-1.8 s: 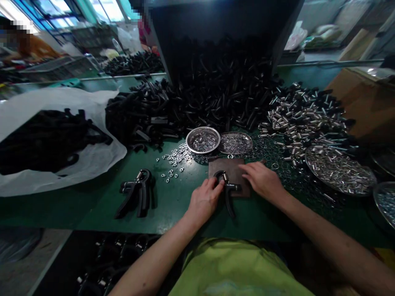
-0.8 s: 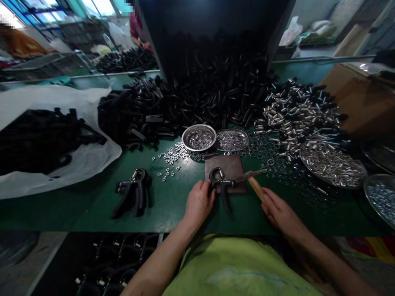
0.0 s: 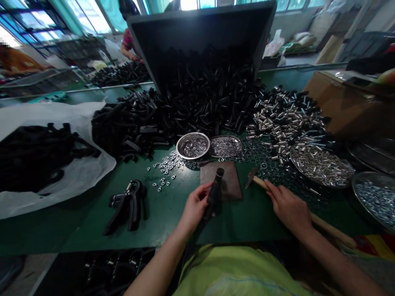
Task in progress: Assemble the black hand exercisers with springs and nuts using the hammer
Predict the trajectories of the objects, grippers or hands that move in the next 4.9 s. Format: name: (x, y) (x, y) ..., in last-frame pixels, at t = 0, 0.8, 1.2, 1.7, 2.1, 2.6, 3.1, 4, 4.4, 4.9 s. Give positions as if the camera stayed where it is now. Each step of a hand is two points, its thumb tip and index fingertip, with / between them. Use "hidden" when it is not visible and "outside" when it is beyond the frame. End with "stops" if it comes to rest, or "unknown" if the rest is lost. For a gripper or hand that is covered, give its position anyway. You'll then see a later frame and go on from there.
wooden-handled hammer: (290, 206) (265, 183) (265, 183) hidden hidden hidden (284, 191) (252, 187) (254, 207) (277, 202)
black hand exerciser: (214, 194) (220, 192) (220, 192) (220, 192) (220, 192) (223, 190) (224, 190) (223, 191) (221, 192) (219, 185)
left hand: (215, 193)/(215, 185) (218, 149)/(221, 151) (221, 148)/(222, 147) (213, 166)/(212, 166) (213, 181)/(210, 181) (223, 186)/(221, 185) (223, 186)/(220, 183) (221, 189)/(215, 179) (215, 196)/(212, 195) (213, 190)/(210, 191)
right hand: (269, 194)/(265, 182) (227, 147)/(226, 149) (231, 143)/(229, 144) (226, 172)/(225, 173) (226, 174)/(225, 174) (236, 177)/(233, 170) (264, 180)/(262, 176) (246, 180)/(238, 170) (246, 197)/(234, 183) (263, 191)/(256, 177)

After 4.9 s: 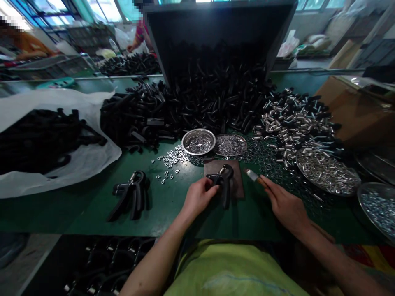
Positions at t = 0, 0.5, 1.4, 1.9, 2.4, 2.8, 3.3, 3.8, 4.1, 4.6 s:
wooden-handled hammer: (284, 203) (297, 208) stops
black hand exerciser: (222, 183) (208, 181) (136, 185) (128, 190) stops
black slotted exerciser handle: hidden hidden hidden (228, 181) (195, 163) (204, 141) (205, 143) (201, 138) (206, 162) (211, 182)
silver metal spring: hidden hidden hidden hidden hidden (273, 155) (262, 159) (262, 158) (250, 168) (232, 180)
left hand: (217, 187)/(213, 188) (209, 184)/(206, 186) (149, 177)/(145, 175) (232, 178)/(233, 175) (204, 164)/(204, 162) (202, 144)/(204, 139) (202, 145)/(206, 140) (203, 141)/(205, 137) (217, 154)/(213, 151) (225, 187)/(221, 181)
right hand: (266, 192)/(260, 178) (265, 159)/(263, 155) (280, 117)/(278, 116) (255, 188)/(245, 182) (280, 158)/(278, 155) (270, 158)/(269, 154) (260, 162)/(258, 157) (262, 160)/(259, 156) (251, 171)/(247, 165) (235, 178)/(230, 178)

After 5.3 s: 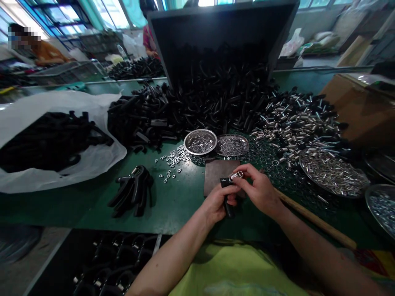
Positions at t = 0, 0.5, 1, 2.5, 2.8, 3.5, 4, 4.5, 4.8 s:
black slotted exerciser handle: (226, 196) (225, 209) (216, 196) (209, 184) (212, 183) (214, 186) (211, 186) (211, 178) (213, 179)
silver metal spring: (236, 175) (236, 190) (223, 175) (206, 166) (207, 165) (207, 167) (204, 167) (209, 163) (215, 166)
adjusting screw with black knob: hidden hidden hidden (264, 119) (240, 154) (221, 175) (217, 179) (220, 177) (216, 178)
left hand: (240, 189)/(237, 184) (241, 207)/(235, 202) (221, 176)/(226, 180) (206, 167)/(211, 173) (208, 167)/(211, 173) (210, 170)/(213, 180) (208, 173)/(212, 177) (213, 174)/(208, 172) (223, 185)/(211, 173)
right hand: (234, 178)/(234, 174) (239, 167)/(237, 170) (238, 166)/(237, 163) (264, 123)/(264, 120) (243, 155)/(239, 149) (222, 177)/(221, 177) (221, 178)/(216, 174) (221, 172)/(219, 173) (214, 161)/(216, 166)

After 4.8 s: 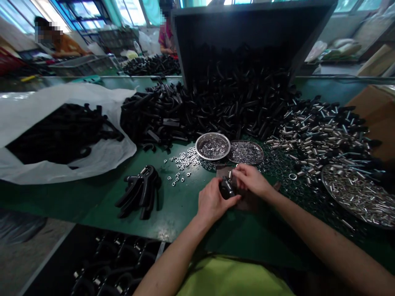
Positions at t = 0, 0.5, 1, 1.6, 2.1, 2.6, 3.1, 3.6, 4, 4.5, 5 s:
wooden-handled hammer: (278, 187) (278, 187) (278, 187) (278, 187) (278, 187) (278, 187) (278, 187) (278, 187) (333, 234) (309, 219) (322, 226)
black slotted exerciser handle: (226, 189) (233, 195) (232, 194) (234, 196) (233, 196) (222, 194) (227, 199) (234, 196) (232, 193) (232, 192) (230, 189)
silver metal spring: (230, 175) (239, 185) hidden hidden (238, 184) (230, 173) (231, 178) (236, 182) (240, 185) (239, 184) (235, 182)
adjusting screw with black knob: (230, 188) (235, 197) (233, 194) hidden hidden (224, 179) (230, 186) (233, 192) (235, 195) (234, 193) (232, 189)
left hand: (238, 197)/(224, 182) (240, 207)/(231, 185) (239, 205)/(231, 187) (241, 207)/(237, 184) (239, 206)/(237, 184) (219, 176)/(227, 182) (224, 183)/(232, 188) (242, 206)/(238, 185) (241, 206)/(233, 188) (240, 205)/(232, 188) (240, 200)/(229, 185)
right hand: (230, 170)/(231, 175) (215, 149)/(215, 149) (237, 182)/(231, 182) (240, 176)/(234, 173) (243, 154)/(243, 156) (244, 168)/(243, 165) (239, 187)/(240, 188) (247, 191)/(244, 188) (294, 210)/(297, 208) (271, 195)/(260, 184) (286, 200)/(283, 188)

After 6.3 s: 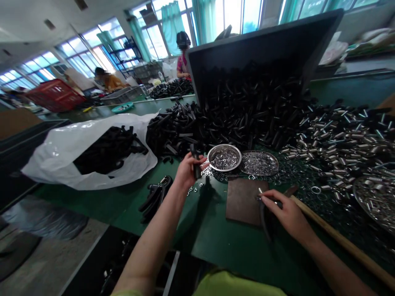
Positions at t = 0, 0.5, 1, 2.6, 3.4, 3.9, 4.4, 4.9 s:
wooden-handled hammer: (336, 237) (336, 237) (336, 237) (336, 237) (336, 237) (336, 237) (338, 240) (298, 230)
black slotted exerciser handle: (265, 220) (257, 240) (256, 237) (251, 226) stops
black hooked exerciser handle: (195, 162) (234, 212) (233, 211) (232, 216) (232, 216) (235, 213) (236, 204) (236, 203)
silver metal spring: (260, 192) (253, 200) (249, 203) (245, 199) stops
adjusting screw with black knob: hidden (270, 221) (259, 219) (257, 211) stops
left hand: (200, 160)/(199, 152) (262, 239)/(250, 219) (258, 228)/(243, 197) (218, 159)/(219, 159) (231, 185)/(231, 182) (241, 205)/(240, 206) (243, 214)/(246, 208) (237, 217)/(245, 205)
right hand: (263, 197)/(259, 198) (257, 214)/(252, 215) (263, 218)/(256, 211) (220, 161)/(221, 156) (242, 178)/(240, 180) (240, 194)/(236, 188) (294, 211)/(300, 206) (274, 206)/(264, 193)

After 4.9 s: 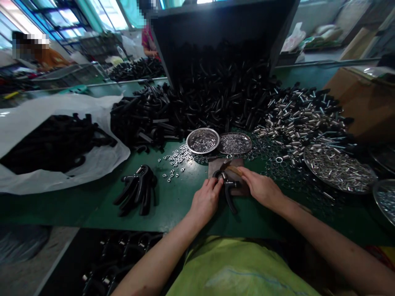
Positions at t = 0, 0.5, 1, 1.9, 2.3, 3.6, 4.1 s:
wooden-handled hammer: (262, 185) (265, 200) (303, 206) (299, 191) (299, 191) (299, 191) (287, 182)
black slotted exerciser handle: (229, 197) (229, 196) (228, 190) (215, 186) stops
black hooked exerciser handle: (217, 181) (216, 184) (216, 181) (230, 192) stops
adjusting screw with black knob: (234, 184) (233, 184) (233, 176) hidden hidden hidden hidden
left hand: (217, 191)/(224, 180) (216, 191)/(214, 182) (218, 189)/(220, 182) (224, 149)/(227, 151) (228, 145)/(230, 146) (226, 181)/(225, 180) (226, 181)/(225, 180)
right hand: (247, 175)/(239, 167) (256, 192)/(247, 180) (276, 192)/(272, 180) (232, 144)/(232, 144) (239, 147)/(238, 147) (239, 173)/(238, 167) (272, 174)/(267, 170)

